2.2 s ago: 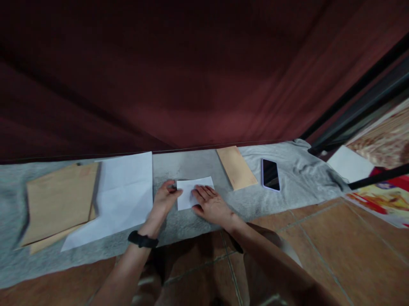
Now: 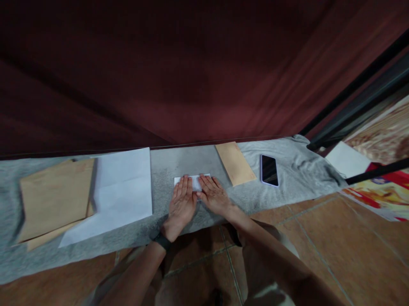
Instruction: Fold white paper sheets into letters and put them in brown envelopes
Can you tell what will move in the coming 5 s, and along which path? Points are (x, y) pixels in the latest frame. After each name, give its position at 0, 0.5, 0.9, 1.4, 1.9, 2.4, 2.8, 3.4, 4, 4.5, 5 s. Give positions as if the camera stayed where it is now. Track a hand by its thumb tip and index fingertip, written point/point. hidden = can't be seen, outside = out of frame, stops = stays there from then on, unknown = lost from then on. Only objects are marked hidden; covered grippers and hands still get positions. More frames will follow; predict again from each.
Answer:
folded white paper sheet: (194, 188) (194, 189) (195, 188) (206, 172) (199, 185) (197, 188) stops
left hand: (193, 195)/(191, 179) (186, 195)/(178, 182) (186, 195)/(177, 182) (195, 191)/(187, 175) (193, 185)/(191, 182) (187, 186)/(182, 171) (189, 190)/(191, 177) (205, 201)/(196, 183) (205, 202)/(198, 185) (199, 199)/(197, 185) (193, 199)/(191, 184)
right hand: (198, 194)/(198, 180) (209, 187)/(211, 175) (210, 185)/(210, 184) (220, 172)/(219, 174) (195, 199)/(189, 188) (193, 197)/(190, 185) (194, 198)/(191, 185) (199, 197)/(194, 184) (208, 192)/(207, 178) (204, 193)/(201, 181) (197, 197)/(196, 184)

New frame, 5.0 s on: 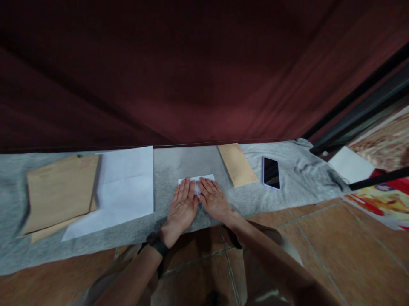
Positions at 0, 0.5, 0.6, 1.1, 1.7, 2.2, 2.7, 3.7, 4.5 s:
left hand: (194, 198)/(193, 183) (188, 197)/(183, 182) (187, 197)/(182, 182) (183, 196)/(178, 182) (199, 200)/(197, 185) (200, 200)/(198, 185) (200, 201)/(199, 185) (200, 199)/(192, 183) (194, 197)/(180, 175)
right hand: (199, 196)/(198, 183) (203, 194)/(203, 180) (205, 193)/(205, 179) (211, 190)/(211, 178) (214, 182)/(213, 171) (230, 178)/(229, 168) (209, 184)/(206, 173) (205, 187)/(201, 175) (208, 187)/(201, 183)

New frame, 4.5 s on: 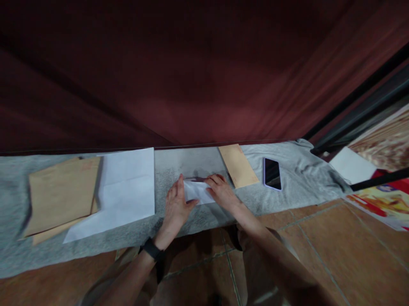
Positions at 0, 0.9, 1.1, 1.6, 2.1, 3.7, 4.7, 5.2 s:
left hand: (195, 199)/(181, 176) (189, 196)/(185, 180) (190, 197)/(190, 183) (194, 200)/(187, 186) (188, 200)/(184, 187) (180, 184)/(178, 175) (196, 201)/(194, 186) (187, 202)/(181, 187)
right hand: (209, 189)/(202, 184) (196, 200)/(191, 189) (195, 202)/(191, 189) (202, 198)/(201, 183) (212, 195)/(212, 182) (205, 190)/(209, 191) (198, 194)/(195, 183) (205, 193)/(206, 179)

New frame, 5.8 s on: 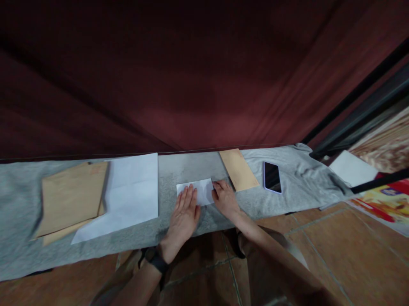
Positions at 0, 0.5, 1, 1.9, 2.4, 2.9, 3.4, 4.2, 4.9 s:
folded white paper sheet: (195, 194) (194, 196) (189, 183) (199, 195) stops
left hand: (197, 207)/(195, 190) (210, 209)/(200, 190) (179, 182)/(187, 178) (186, 199)/(184, 186) (185, 201)/(185, 189) (186, 200)/(186, 188) (192, 198)/(192, 188) (196, 202)/(187, 189) (190, 203)/(183, 190)
right hand: (214, 192)/(211, 184) (208, 189)/(209, 192) (207, 184)/(205, 182) (212, 188)/(209, 177) (194, 204)/(192, 192) (197, 199)/(194, 188) (198, 201)/(194, 189) (208, 197)/(208, 184) (199, 204)/(197, 190)

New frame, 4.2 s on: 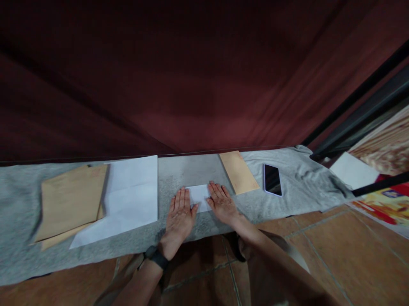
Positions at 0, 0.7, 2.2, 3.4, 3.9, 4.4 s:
folded white paper sheet: (199, 199) (199, 198) (199, 198) (193, 204) stops
brown envelope: (72, 202) (72, 202) (72, 202) (72, 202) (69, 199) (81, 172)
left hand: (196, 205)/(187, 191) (190, 206)/(183, 193) (193, 209)/(187, 194) (142, 193)/(119, 182) (108, 202)/(83, 204) (118, 185)/(104, 176)
right hand: (208, 200)/(208, 186) (199, 208)/(197, 193) (207, 198)/(207, 183) (191, 210)/(192, 192) stops

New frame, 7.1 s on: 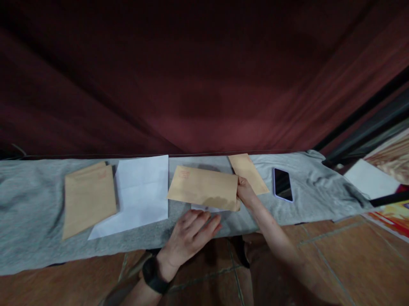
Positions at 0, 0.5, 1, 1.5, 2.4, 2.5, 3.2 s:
folded white paper sheet: (206, 208) (206, 208) (206, 208) (206, 208) hidden hidden (229, 175)
brown envelope: (204, 189) (200, 212) (191, 211) (187, 215) (174, 213) (174, 212) (172, 208)
left hand: (213, 231)/(218, 217) (206, 237)/(207, 196) (197, 226)/(195, 189) (193, 227)/(196, 192) (183, 223)/(182, 190) (184, 223)/(181, 190) (184, 217)/(183, 188)
right hand: (223, 187)/(220, 183) (216, 200)/(214, 199) (217, 189)/(216, 188) (216, 205)/(212, 210) unknown

